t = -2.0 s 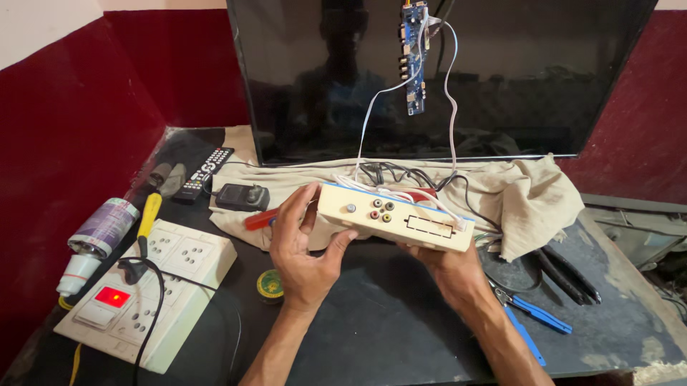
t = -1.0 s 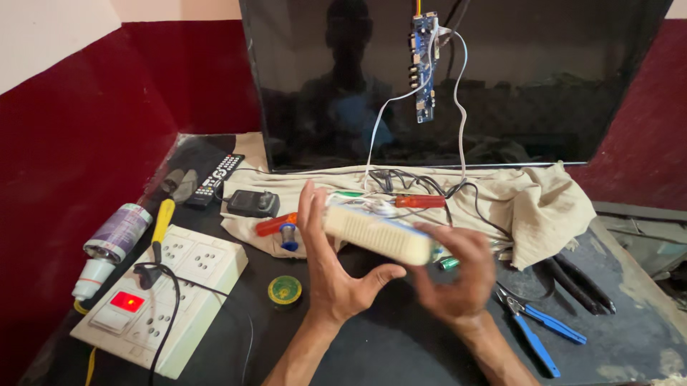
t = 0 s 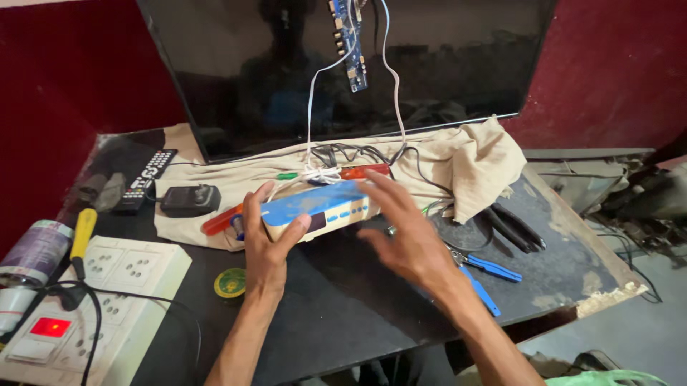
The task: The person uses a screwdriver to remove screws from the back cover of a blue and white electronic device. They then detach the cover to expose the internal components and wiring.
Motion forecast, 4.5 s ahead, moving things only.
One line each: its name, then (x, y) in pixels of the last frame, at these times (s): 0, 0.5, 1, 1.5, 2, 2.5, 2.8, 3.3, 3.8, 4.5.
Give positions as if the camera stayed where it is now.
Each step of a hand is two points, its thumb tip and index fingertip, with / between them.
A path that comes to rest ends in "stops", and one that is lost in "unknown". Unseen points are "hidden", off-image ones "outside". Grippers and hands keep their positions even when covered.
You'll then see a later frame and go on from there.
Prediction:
blue and white set-top box: (322, 210) (329, 205) (326, 211) (313, 203) (323, 207) (326, 214) (343, 214) (350, 212) (347, 214) (338, 209)
green screwdriver: (411, 219) (405, 222) (399, 226) (350, 254) (338, 263) (377, 277) (406, 273) (398, 267) (382, 263) (360, 254)
left hand: (304, 220)/(276, 184) (308, 214)/(282, 188) (320, 233)/(275, 198) (314, 227)/(296, 192) (339, 235)/(255, 186) (378, 240)/(272, 178) (393, 237)/(293, 172) (408, 237)/(300, 177) (409, 245)/(301, 187) (390, 233)/(287, 184)
right hand: (366, 237)/(362, 188) (418, 234)/(406, 228) (415, 231)/(419, 227) (351, 250)/(346, 230) (346, 271)/(338, 246) (384, 279)/(376, 255) (413, 281)/(407, 252) (402, 274)/(397, 252) (387, 272)/(378, 245) (364, 267)/(355, 239)

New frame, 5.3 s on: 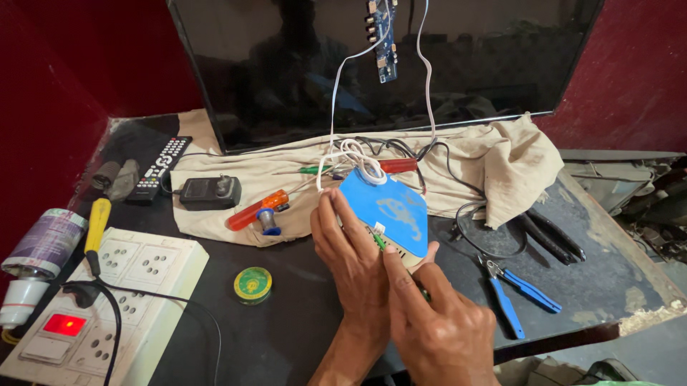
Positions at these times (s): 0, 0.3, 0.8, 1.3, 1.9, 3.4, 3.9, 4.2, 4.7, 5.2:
blue and white set-top box: (385, 216) (383, 213) (369, 211) (368, 213) (372, 213) (369, 236) stops
green screwdriver: (399, 266) (401, 263) (406, 275) (445, 274) (453, 267) (460, 271) (458, 273) (458, 274) (453, 274) (468, 270)
left hand: (418, 227)/(331, 191) (434, 238)/(331, 192) (416, 236)/(316, 188) (395, 258)/(324, 198) (406, 219)/(368, 177) (411, 257)/(417, 207) (409, 259)/(414, 208) (408, 259)/(415, 207) (412, 259)/(418, 210) (418, 254)/(422, 192)
right hand: (401, 283)/(388, 249) (401, 294)/(390, 249) (410, 297)/(399, 262) (441, 286)/(439, 258) (449, 278)/(449, 253) (452, 278)/(453, 258) (452, 279)/(451, 257) (454, 279)/(453, 258) (445, 282)/(443, 264) (462, 273)/(460, 256)

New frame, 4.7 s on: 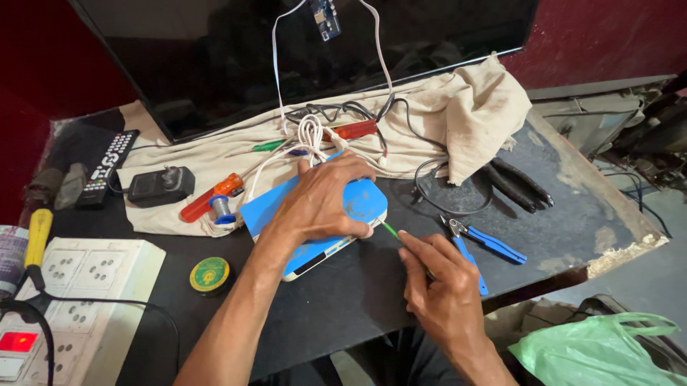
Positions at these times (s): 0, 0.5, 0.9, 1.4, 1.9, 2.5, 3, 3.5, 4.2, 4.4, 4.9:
green screwdriver: (409, 247) (422, 241) (406, 208) (365, 258) (384, 273) (377, 286) (416, 277) (417, 287) (413, 295) stops
left hand: (366, 236)/(371, 183) (374, 230)/(372, 162) (335, 199)/(299, 166) (312, 207)/(274, 147) (285, 175)/(294, 150) (284, 213)/(300, 162) (358, 227)/(340, 174) (400, 248)/(361, 199) stops
right hand: (402, 255)/(398, 237) (415, 245)/(412, 228) (401, 210)/(406, 198) (350, 247)/(367, 236) (363, 254)/(381, 251) (372, 278)/(370, 265) (410, 295)/(413, 259) (412, 300)/(411, 269) (406, 300)/(404, 270) stops

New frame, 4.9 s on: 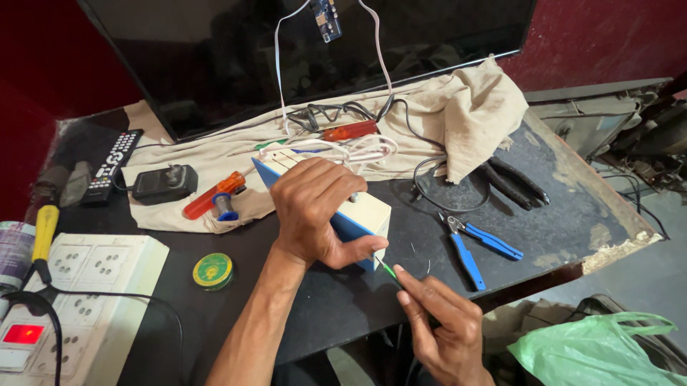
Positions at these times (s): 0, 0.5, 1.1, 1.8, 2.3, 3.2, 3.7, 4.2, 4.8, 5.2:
blue and white set-top box: (325, 210) (325, 205) (318, 209) (355, 188) (365, 188) (322, 216) (326, 223) (313, 224) (330, 233) (348, 241)
green screwdriver: (408, 289) (407, 287) (401, 294) (416, 207) (425, 198) (393, 209) (341, 287) (327, 293) (411, 268) (410, 271)
left hand: (396, 240)/(357, 192) (396, 240)/(358, 193) (382, 234)/(351, 194) (313, 154)/(300, 143) (334, 164)/(307, 137) (348, 166)/(358, 140) (370, 175)/(401, 154) (303, 307)/(273, 233) (309, 286)/(296, 234) (357, 332)/(328, 227)
right hand: (403, 293)/(400, 266) (402, 292)/(399, 266) (403, 304)/(393, 278) (413, 217)/(417, 200) (418, 205)/(424, 187) (401, 218)/(387, 195) (354, 271)/(323, 229) (333, 270)/(313, 232) (400, 285)/(391, 241) (403, 281)/(395, 250)

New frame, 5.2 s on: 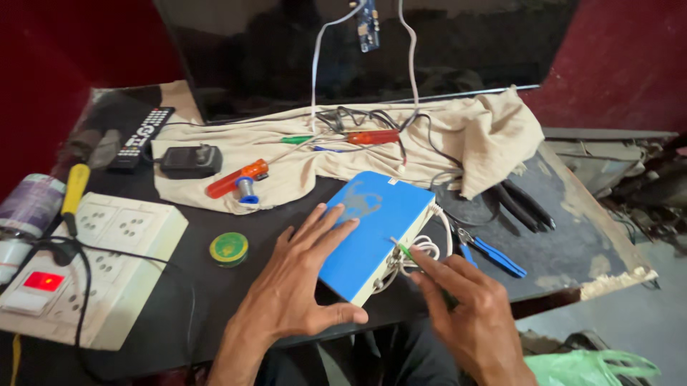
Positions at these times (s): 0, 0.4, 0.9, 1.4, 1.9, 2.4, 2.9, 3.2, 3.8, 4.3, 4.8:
green screwdriver: (425, 270) (435, 268) (435, 261) (432, 246) (421, 248) (428, 260) (428, 238) (425, 242) (427, 248) (429, 249) (423, 247)
left hand: (367, 321)/(351, 219) (397, 270)/(367, 190) (401, 260)/(370, 190) (396, 259)/(371, 191) (392, 257)/(368, 190) (393, 252)/(362, 190) (388, 246)/(362, 186) stops
right hand: (417, 279)/(414, 249) (426, 273)/(425, 245) (432, 271)/(426, 245) (437, 251)/(424, 237) (443, 274)/(422, 240) (426, 265)/(421, 245) (460, 248)/(425, 235) (445, 247)/(426, 245) (433, 263)/(422, 235) (435, 264)/(424, 236) (446, 275)/(426, 238)

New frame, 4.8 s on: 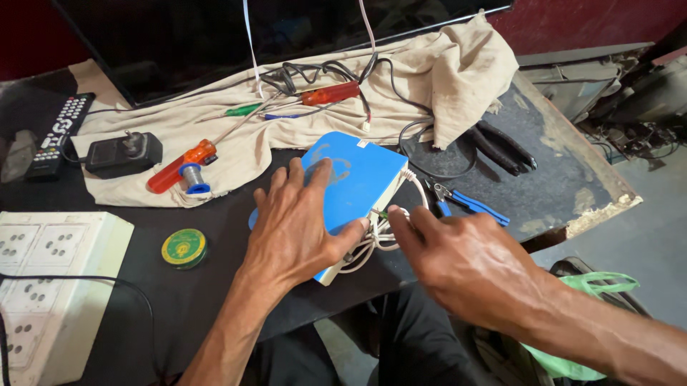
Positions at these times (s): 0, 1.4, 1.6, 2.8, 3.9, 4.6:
green screwdriver: (400, 222) (397, 208) (380, 195) (420, 229) (366, 281) (363, 282)
left hand: (359, 227)/(323, 162) (357, 232)/(325, 161) (361, 225)/(325, 160) (358, 221)/(332, 168) (365, 221)/(338, 167) (365, 220)/(339, 165)
right hand: (428, 249)/(402, 211) (405, 210)/(389, 207) (404, 172)/(387, 189) (425, 247)/(410, 227) (382, 292)/(364, 282) (373, 285)/(349, 273)

